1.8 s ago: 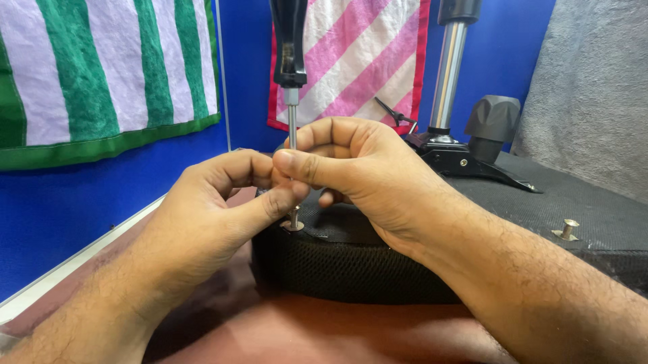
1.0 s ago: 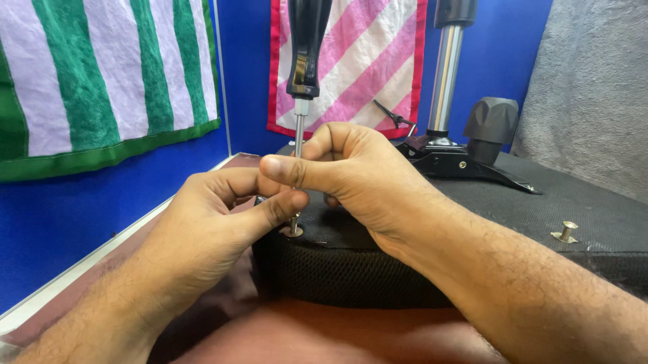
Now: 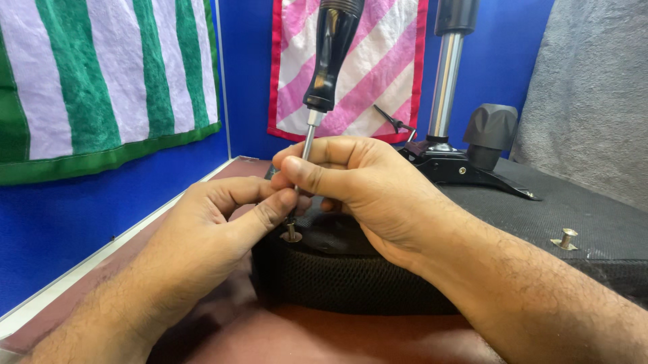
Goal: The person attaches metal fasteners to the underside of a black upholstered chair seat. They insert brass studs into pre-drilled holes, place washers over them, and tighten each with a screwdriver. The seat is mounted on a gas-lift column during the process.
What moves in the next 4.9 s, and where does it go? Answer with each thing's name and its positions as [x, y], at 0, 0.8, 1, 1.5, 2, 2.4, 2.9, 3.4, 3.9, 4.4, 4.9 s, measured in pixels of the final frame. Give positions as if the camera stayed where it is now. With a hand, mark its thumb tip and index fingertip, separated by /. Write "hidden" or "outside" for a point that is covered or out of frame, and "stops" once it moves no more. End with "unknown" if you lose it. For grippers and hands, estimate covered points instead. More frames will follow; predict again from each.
black-handled screwdriver: [317, 108] [302, 112] [283, 111] [296, 112] [343, 123] [309, 115] [294, 113] [292, 112] [323, 120] [325, 121] [287, 116]
left hand: [291, 198]/[307, 204] [281, 197]/[301, 199] [295, 205]/[294, 213] [300, 206]/[291, 213] [289, 205]/[304, 211] [270, 178]/[281, 194] [291, 205]/[293, 187] [287, 200]/[292, 180] [285, 201]/[299, 174] [293, 208]/[293, 172] [298, 207]/[290, 165]
right hand: [291, 162]/[280, 178] [275, 165]/[265, 178] [274, 170]/[266, 180] [281, 174]/[290, 178] [311, 170]/[271, 143] [281, 170]/[283, 180] [270, 171]/[276, 184] [287, 168]/[286, 175] [298, 163]/[273, 158] [298, 158]/[270, 164] [272, 174]/[286, 182]

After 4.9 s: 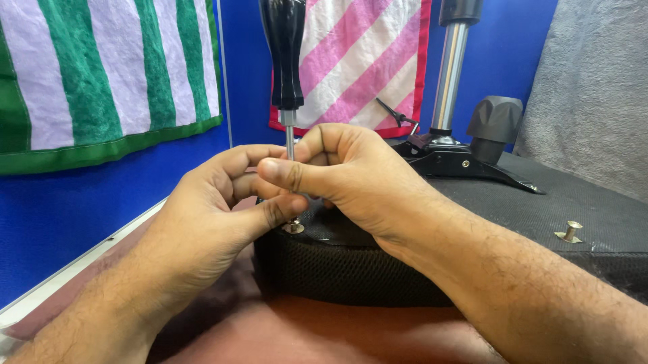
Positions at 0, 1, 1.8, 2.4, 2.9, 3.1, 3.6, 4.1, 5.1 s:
black-handled screwdriver: [289, 107] [300, 111] [302, 114] [294, 118] [297, 116] [286, 115] [304, 119] [295, 121] [306, 117]
left hand: [300, 200]/[292, 158] [288, 195]/[286, 160] [295, 201]/[293, 166] [295, 201]/[296, 165] [284, 204]/[292, 167] [295, 207]/[296, 165] [291, 196]/[302, 166] [294, 205]/[298, 168] [292, 200]/[298, 174]
right hand: [273, 167]/[288, 175] [292, 167]/[283, 172] [282, 167]/[296, 169] [274, 185]/[298, 182] [290, 171]/[269, 153] [287, 176]/[282, 178] [289, 169]/[272, 169] [294, 172]/[267, 170] [304, 162]/[280, 159]

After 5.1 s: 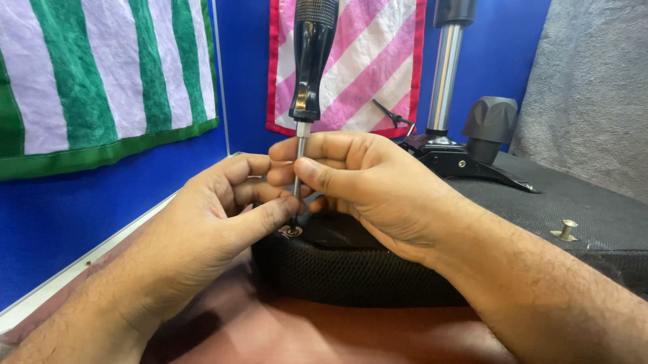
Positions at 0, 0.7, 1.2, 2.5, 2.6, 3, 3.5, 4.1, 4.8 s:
black-handled screwdriver: [304, 119] [359, 77] [529, 80] [475, 103] [474, 103] [482, 105] [506, 111] [470, 105] [480, 108]
left hand: [289, 202]/[295, 176] [301, 183]/[306, 182] [449, 132]/[432, 140] [462, 199]/[451, 193] [453, 207]/[439, 199] [459, 204]/[448, 197] [468, 197]/[470, 186] [468, 202]/[463, 196] [460, 200]/[454, 202]
right hand: [301, 165]/[278, 161] [349, 128]/[330, 134] [512, 121]/[471, 111] [460, 151]/[453, 161] [459, 156]/[452, 160] [468, 149]/[453, 154] [487, 139]/[452, 144] [470, 152]/[439, 150] [465, 145]/[435, 152]

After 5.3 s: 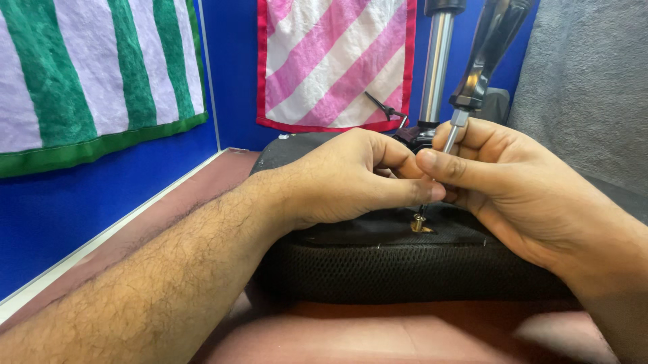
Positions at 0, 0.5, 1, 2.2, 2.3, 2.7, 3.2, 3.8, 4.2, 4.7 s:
black-handled screwdriver: [464, 107] [452, 108] [446, 109] [433, 111] [433, 112] [448, 113] [444, 115] [449, 116] [447, 118] [443, 118]
left hand: [437, 195]/[424, 196] [438, 206]/[413, 201] [439, 206]/[418, 192] [434, 201]/[421, 192] [435, 205]/[414, 200] [442, 202]/[448, 194] [450, 211]/[437, 199] [433, 207]/[421, 198] stops
right hand: [440, 154]/[422, 151] [436, 153]/[428, 152] [444, 152]/[426, 155] [440, 157]/[414, 148] [436, 158]/[415, 156] [447, 153]/[420, 152] [447, 154]/[417, 150] [449, 152]/[419, 148] [425, 157]/[426, 168] [429, 160]/[416, 167]

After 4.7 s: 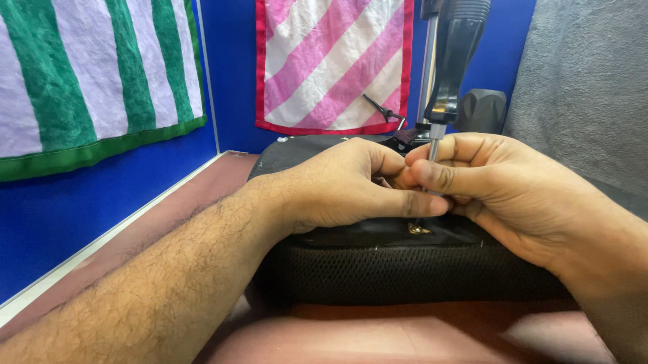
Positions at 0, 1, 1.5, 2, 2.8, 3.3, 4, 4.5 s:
black-handled screwdriver: [439, 121] [437, 124] [434, 121] [618, 77] [589, 165] [566, 167] [538, 131] [470, 90]
brass screw: [416, 229] [413, 228] [415, 228] [275, 234] stops
black chair seat with gas-lift column: [446, 210] [446, 210] [446, 210] [446, 210] [419, 214] [389, 215] [351, 201] [353, 210]
left hand: [434, 211]/[417, 204] [431, 220]/[412, 213] [430, 215]/[425, 218] [309, 129]/[300, 137] [263, 171]/[263, 179] [234, 169]/[229, 188] [213, 144]/[171, 144] [420, 149]/[416, 146]
right hand: [426, 163]/[413, 170] [430, 170]/[407, 178] [421, 176]/[423, 183] [610, 117]/[594, 115] [611, 183]/[600, 192] [589, 186]/[574, 197] [554, 150]/[538, 159] [481, 119]/[452, 129]

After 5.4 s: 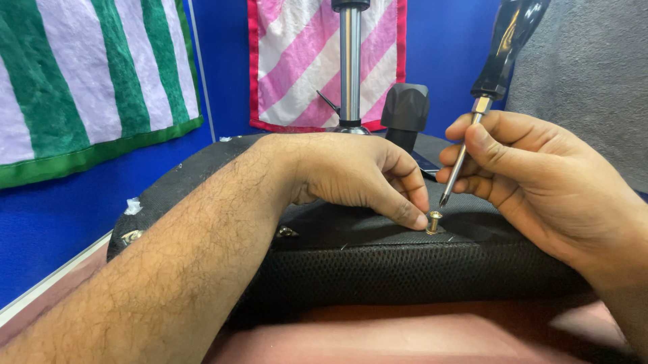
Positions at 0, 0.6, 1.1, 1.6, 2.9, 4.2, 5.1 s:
black-handled screwdriver: [486, 95] [481, 101] [477, 102] [450, 102] [460, 105] [462, 115] [464, 118]
left hand: [423, 231]/[418, 217] [426, 132]/[430, 150] [435, 193]/[435, 170] [458, 196]/[442, 191] [466, 192]/[451, 192] [457, 198]/[461, 196] [460, 194]/[451, 196]
right hand: [481, 129]/[453, 138] [473, 136]/[442, 142] [465, 141]/[440, 149] [458, 142]/[430, 155] [444, 145]/[444, 152] [462, 148]/[443, 143] [460, 147]/[439, 144]

